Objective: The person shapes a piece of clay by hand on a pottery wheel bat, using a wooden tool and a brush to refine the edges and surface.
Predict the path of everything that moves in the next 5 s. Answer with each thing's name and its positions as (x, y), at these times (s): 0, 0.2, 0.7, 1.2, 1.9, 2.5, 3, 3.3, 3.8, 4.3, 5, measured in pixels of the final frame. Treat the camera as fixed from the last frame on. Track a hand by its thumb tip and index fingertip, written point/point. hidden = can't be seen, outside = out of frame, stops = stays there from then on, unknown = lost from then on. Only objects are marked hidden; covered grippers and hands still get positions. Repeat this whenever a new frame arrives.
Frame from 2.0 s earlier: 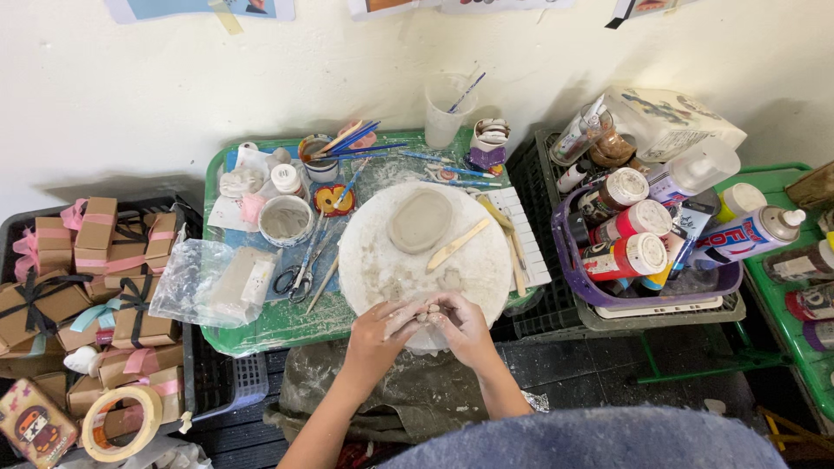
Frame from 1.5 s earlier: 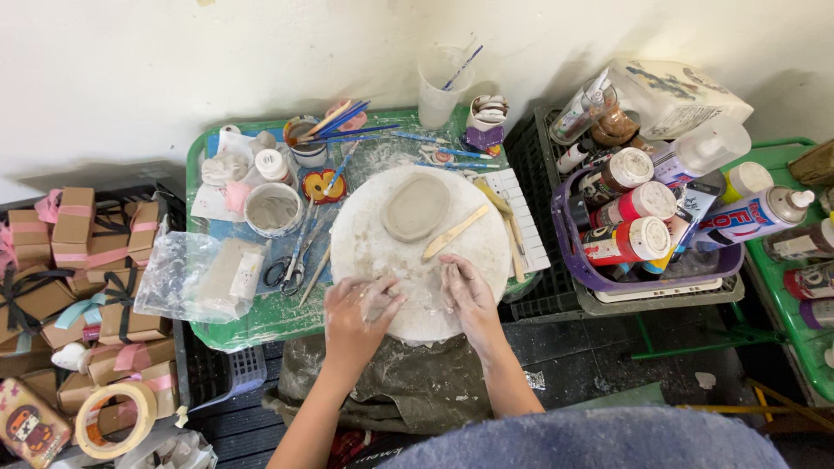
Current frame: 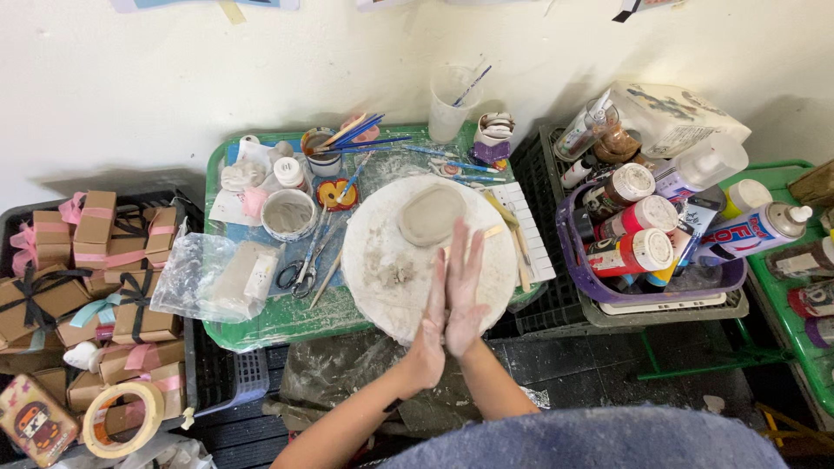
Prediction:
small piece of gray clay: hidden hidden hidden (412, 310) (435, 287) (432, 302) (436, 309) (432, 312) (438, 350) (432, 336) (435, 327)
left hand: (426, 314)/(435, 253) (378, 276)/(390, 224) (412, 304)/(431, 247) (391, 261)/(424, 246) (420, 302)/(426, 280) (422, 312)/(425, 293) (429, 316)/(430, 300) (428, 324)/(431, 303) (423, 358)/(437, 341) (420, 346)/(427, 329) (421, 334)/(432, 315)
right hand: (462, 302)/(455, 228) (442, 363)/(426, 265) (486, 291)/(466, 216) (442, 314)/(457, 248) (439, 297)/(444, 282) (440, 320)/(439, 294) (440, 319)/(441, 299) (434, 328)/(436, 303) (449, 356)/(450, 342) (442, 344)/(442, 329) (449, 332)/(443, 318)

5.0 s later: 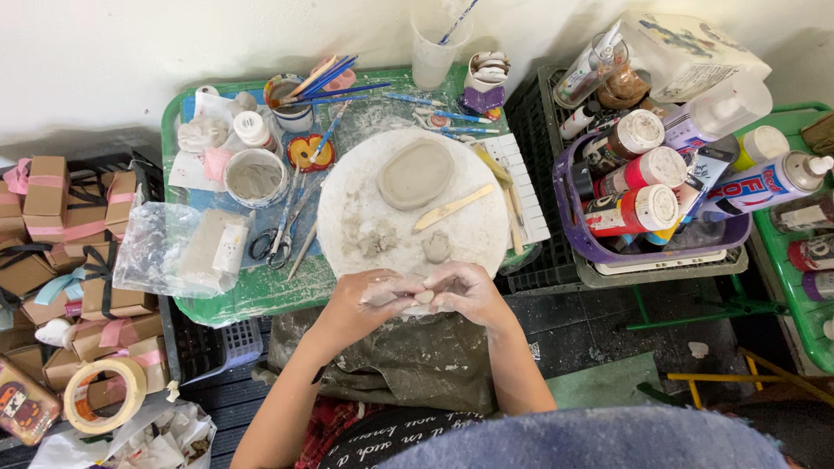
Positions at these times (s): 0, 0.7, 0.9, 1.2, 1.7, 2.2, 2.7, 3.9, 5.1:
small piece of gray clay: (424, 296) (427, 282) (431, 292) (435, 298) (428, 286) (433, 290) (429, 273) hidden hidden
left hand: (408, 305)/(419, 285) (417, 290)/(420, 271) (419, 299)/(426, 285) (413, 310)/(431, 294) (415, 292)/(419, 280) (420, 297)/(424, 284) (418, 290)/(424, 278) (388, 259)/(387, 234) (391, 307)/(394, 212)
right hand: (439, 300)/(432, 285) (438, 296)/(435, 276) (437, 297)/(438, 282) (440, 302)/(441, 289) (431, 294)/(433, 278) (434, 294)/(435, 277) (433, 279)/(433, 265) (472, 248)/(469, 240) (415, 368)/(414, 235)

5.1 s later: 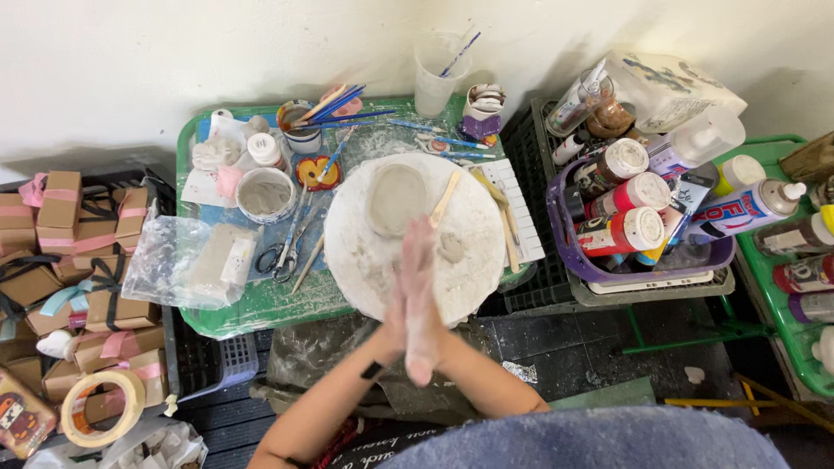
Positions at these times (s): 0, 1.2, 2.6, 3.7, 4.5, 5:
small piece of gray clay: hidden hidden (408, 286) hidden (443, 289) (445, 289)
left hand: (398, 319)/(403, 230) (395, 273)/(444, 246) (381, 243)/(437, 228) (403, 289)/(401, 270) (432, 308)/(437, 285) (436, 310)/(437, 286)
right hand: (420, 379)/(422, 251) (425, 379)/(427, 257) (413, 308)/(411, 274) (455, 301)/(460, 286) (444, 322)/(446, 289) (454, 314)/(449, 291)

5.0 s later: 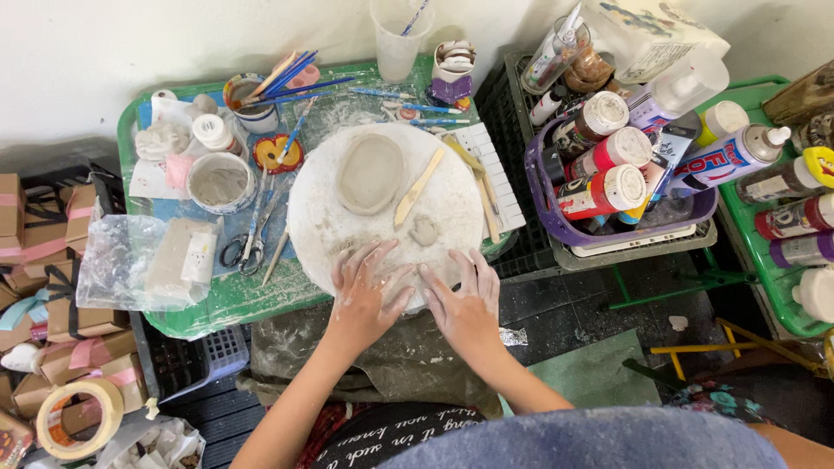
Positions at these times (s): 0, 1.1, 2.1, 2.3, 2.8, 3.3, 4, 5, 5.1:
small piece of gray clay: (418, 268) (431, 250) (426, 254) (427, 253) (422, 257) (426, 256) (419, 266) (419, 259) (419, 258)
left hand: (410, 291)/(410, 266) (422, 276)/(415, 260) (421, 280)/(419, 257) (423, 282)/(400, 253) (413, 274)/(405, 252) (413, 278)/(410, 258) stops
right hand: (430, 293)/(423, 269) (434, 261)/(446, 242) (433, 263)/(432, 249) (437, 270)/(439, 241) (431, 276)/(436, 241) (431, 268)/(437, 250) (424, 281)/(429, 256) (425, 271)/(428, 252) (425, 271)/(430, 249)

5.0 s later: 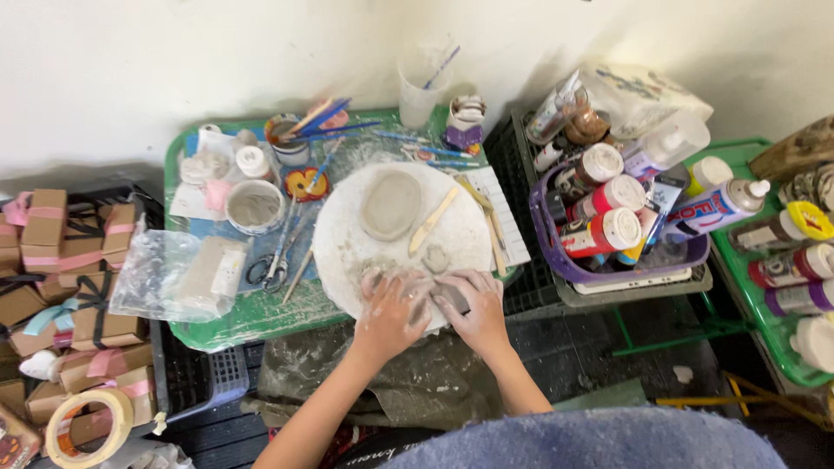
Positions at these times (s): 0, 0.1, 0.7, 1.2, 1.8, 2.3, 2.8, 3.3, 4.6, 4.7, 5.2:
left hand: (426, 308)/(427, 286) (427, 310)/(431, 285) (424, 313)/(429, 290) (423, 311)/(428, 282) (420, 315)/(427, 291) (420, 312)/(422, 289) (380, 295)/(378, 270) (388, 285)/(385, 275) (441, 301)/(438, 287) (440, 303)/(439, 288) (420, 296)/(417, 280)
right hand: (438, 301)/(441, 282) (438, 301)/(443, 279) (438, 300)/(443, 287) (438, 302)/(452, 281) (433, 303)/(437, 287) (433, 302)/(435, 281) (409, 299)/(418, 281) (397, 286)/(399, 276) (449, 298)/(453, 290) (447, 299)/(451, 290) (463, 290)/(465, 278)

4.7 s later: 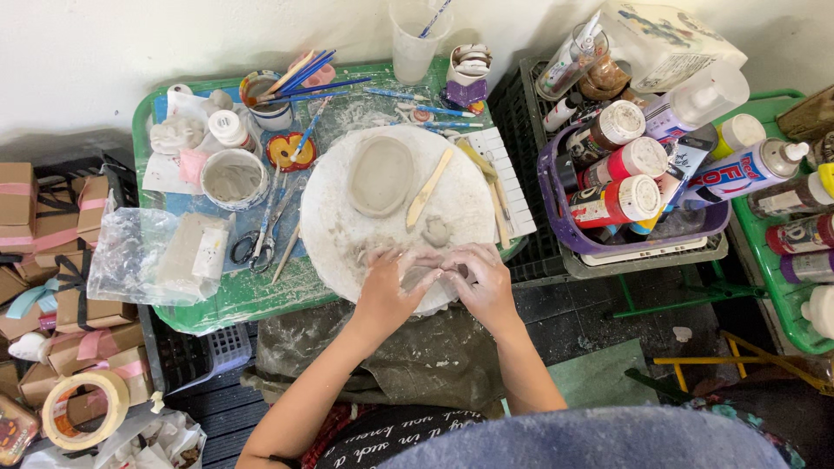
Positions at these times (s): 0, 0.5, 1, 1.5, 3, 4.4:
left hand: (436, 276)/(435, 260) (415, 269)/(412, 252) (391, 264)/(391, 251) (420, 268)/(421, 251) (424, 276)/(424, 257) (428, 275)/(421, 261)
right hand: (444, 272)/(449, 262) (461, 262)/(463, 249) (408, 268)/(408, 243) (449, 257)/(452, 247) (438, 276)/(443, 255) (442, 274)/(443, 255)

